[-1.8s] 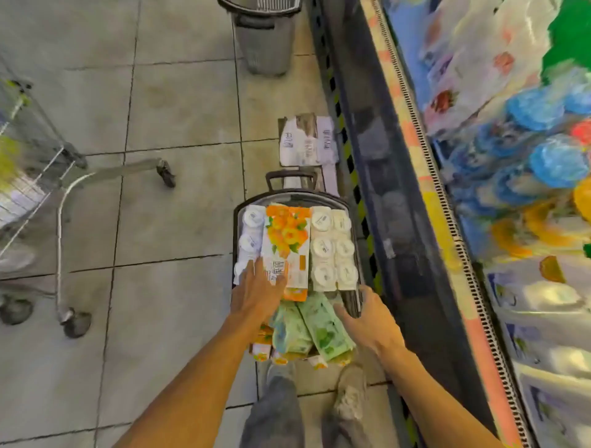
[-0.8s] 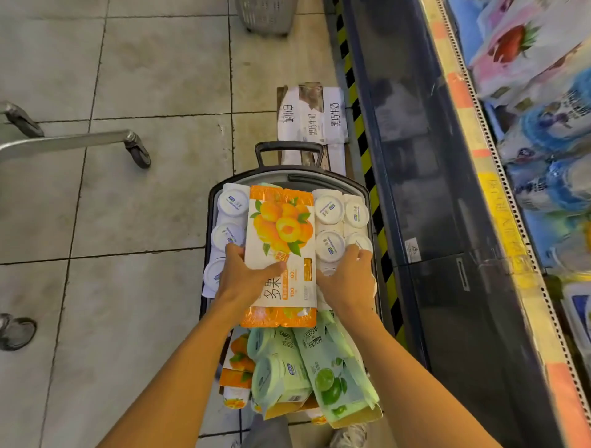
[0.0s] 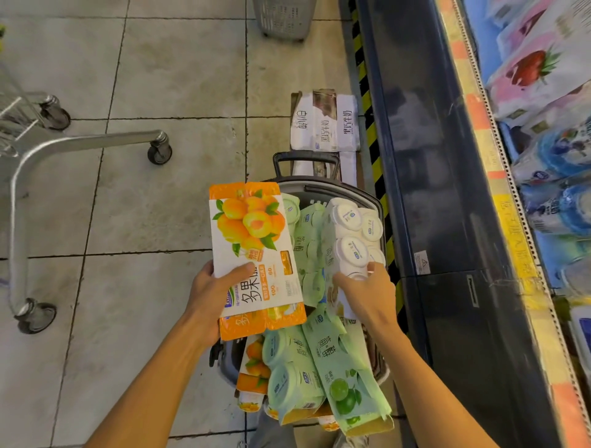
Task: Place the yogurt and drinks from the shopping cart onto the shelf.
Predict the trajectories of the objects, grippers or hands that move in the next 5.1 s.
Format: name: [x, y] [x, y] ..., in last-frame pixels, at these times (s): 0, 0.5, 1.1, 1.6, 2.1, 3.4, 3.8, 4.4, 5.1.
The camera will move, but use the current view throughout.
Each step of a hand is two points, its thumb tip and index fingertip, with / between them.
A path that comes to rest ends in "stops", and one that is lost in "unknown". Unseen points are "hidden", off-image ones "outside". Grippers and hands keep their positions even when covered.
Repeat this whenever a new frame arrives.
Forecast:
orange peach yogurt pack: [256, 259] [389, 126] hidden hidden hidden hidden hidden hidden hidden
white three-cup yogurt pack: [348, 254] outside hidden hidden hidden hidden hidden hidden hidden
left hand: [253, 271]/[244, 260] [389, 147]/[336, 124] unknown
right hand: [335, 278]/[356, 267] outside unknown

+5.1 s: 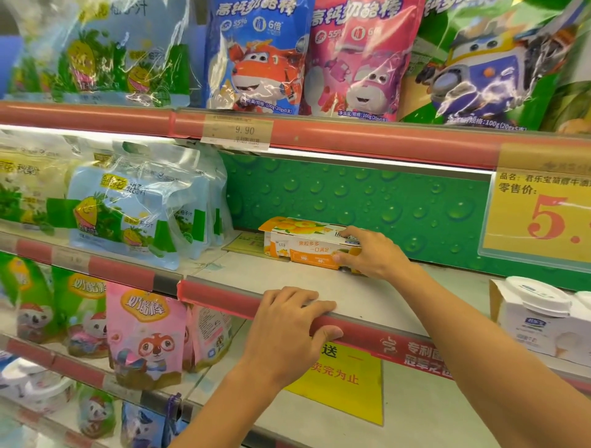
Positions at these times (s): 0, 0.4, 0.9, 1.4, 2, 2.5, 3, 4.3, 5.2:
orange peach yogurt pack: [309, 243] [311, 242] [321, 245] stops
left hand: [342, 325]/[334, 301] [344, 324]/[332, 298] [263, 341]/[245, 314] unknown
right hand: [332, 256]/[339, 235] [337, 255]/[350, 230] [340, 348]/[347, 313] unknown

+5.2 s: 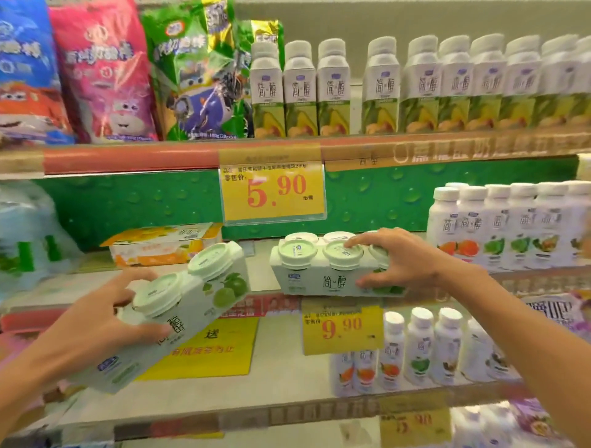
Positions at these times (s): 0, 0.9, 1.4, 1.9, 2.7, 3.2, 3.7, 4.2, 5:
green lime three-cup yogurt pack: [337, 266] [334, 229] stops
green lime three-cup yogurt pack: [164, 314] [251, 281] [317, 258] [343, 258] [340, 259] [339, 257] [341, 257] [341, 270] [341, 270]
left hand: [168, 333]/[164, 275] [249, 294]/[252, 246] [296, 270]/[279, 225] [262, 296]/[252, 279] [259, 297]/[253, 277] [260, 296]/[252, 281] stops
right hand: [356, 281]/[344, 243] [338, 258]/[332, 214] [358, 262]/[368, 224] [377, 262]/[393, 230] [377, 261]/[385, 232] [372, 256]/[385, 226] [377, 252]/[373, 236] [328, 268]/[327, 261] unknown

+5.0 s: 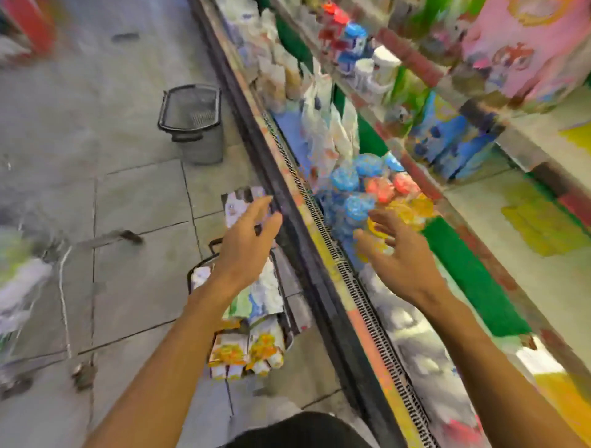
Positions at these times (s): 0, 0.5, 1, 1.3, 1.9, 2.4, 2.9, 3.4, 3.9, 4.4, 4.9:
white three-cup yogurt pack: [269, 286] [269, 286] [265, 283] [268, 286] [265, 286] [265, 277] [262, 223] [346, 132] outside hidden hidden
green lime three-cup yogurt pack: [244, 301] [244, 301] [244, 301] [244, 301] [243, 292] [238, 283] [235, 233] [291, 135] [545, 160] outside outside
left hand: [281, 214]/[275, 199] [201, 265]/[197, 257] [231, 295]/[218, 289] [238, 298]/[223, 290] [254, 316]/[229, 301] [248, 283]/[236, 284] [233, 229]/[227, 232] [270, 140]/[270, 140] outside/[576, 193] outside outside
right hand: [354, 233]/[365, 214] [249, 261]/[258, 248] [256, 295]/[268, 281] [257, 299]/[273, 284] [258, 299]/[270, 288] [264, 286]/[269, 276] [259, 234]/[271, 220] [344, 158]/[366, 132] outside unknown

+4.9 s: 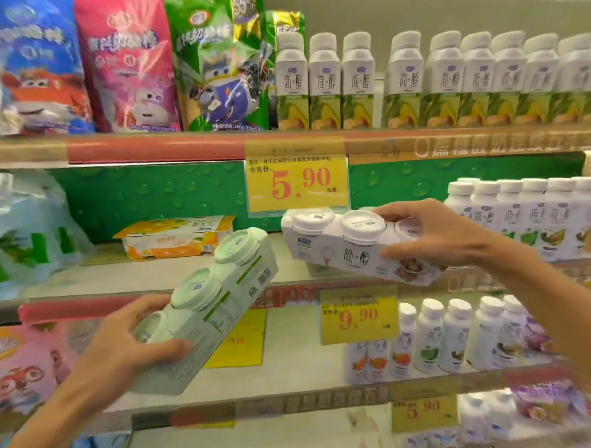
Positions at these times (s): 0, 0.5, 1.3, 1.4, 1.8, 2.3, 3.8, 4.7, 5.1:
white three-cup yogurt pack: [360, 246] [368, 216] [353, 204] [354, 204] [355, 202] [359, 202] [365, 188] stops
green lime three-cup yogurt pack: [203, 309] [224, 264] [230, 259] [230, 260] [238, 257] [235, 259] [228, 260] [349, 241] [375, 231]
left hand: [186, 355]/[190, 301] [204, 289]/[209, 251] [213, 266]/[221, 233] [213, 265]/[220, 237] [221, 264]/[226, 231] [205, 267]/[205, 240] [175, 257]/[160, 250] [273, 289]/[268, 269] [270, 286]/[273, 262]
right hand: [379, 254]/[366, 217] [389, 216]/[377, 197] [369, 203]/[363, 179] [375, 204]/[387, 175] [377, 201]/[396, 189] [382, 204]/[410, 185] [252, 265]/[277, 220] [368, 254]/[366, 213] [397, 240]/[385, 207]

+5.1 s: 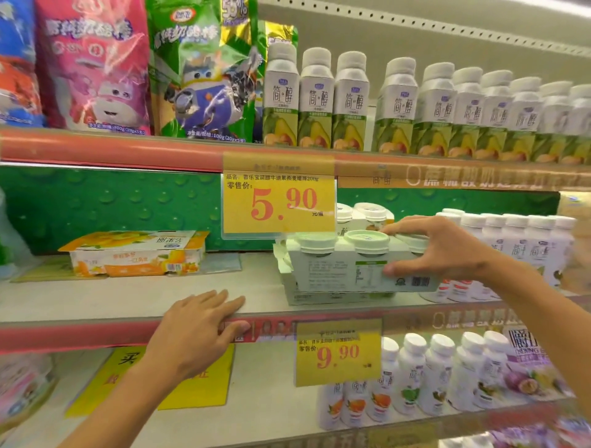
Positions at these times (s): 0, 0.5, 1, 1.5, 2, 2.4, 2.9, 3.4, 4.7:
green lime three-cup yogurt pack: [363, 261] [370, 241] [352, 237] [340, 236] [348, 234] [348, 234] hidden hidden hidden
left hand: [241, 320]/[247, 288] [246, 321]/[249, 288] [246, 319]/[245, 297] [247, 320]/[245, 296] [252, 318]/[245, 292] [261, 319]/[246, 303] outside unknown
right hand: [387, 273]/[374, 235] [387, 251]/[383, 218] [379, 246]/[392, 216] [360, 241]/[377, 213] [375, 244]/[398, 218] [347, 306]/[352, 289] outside unknown

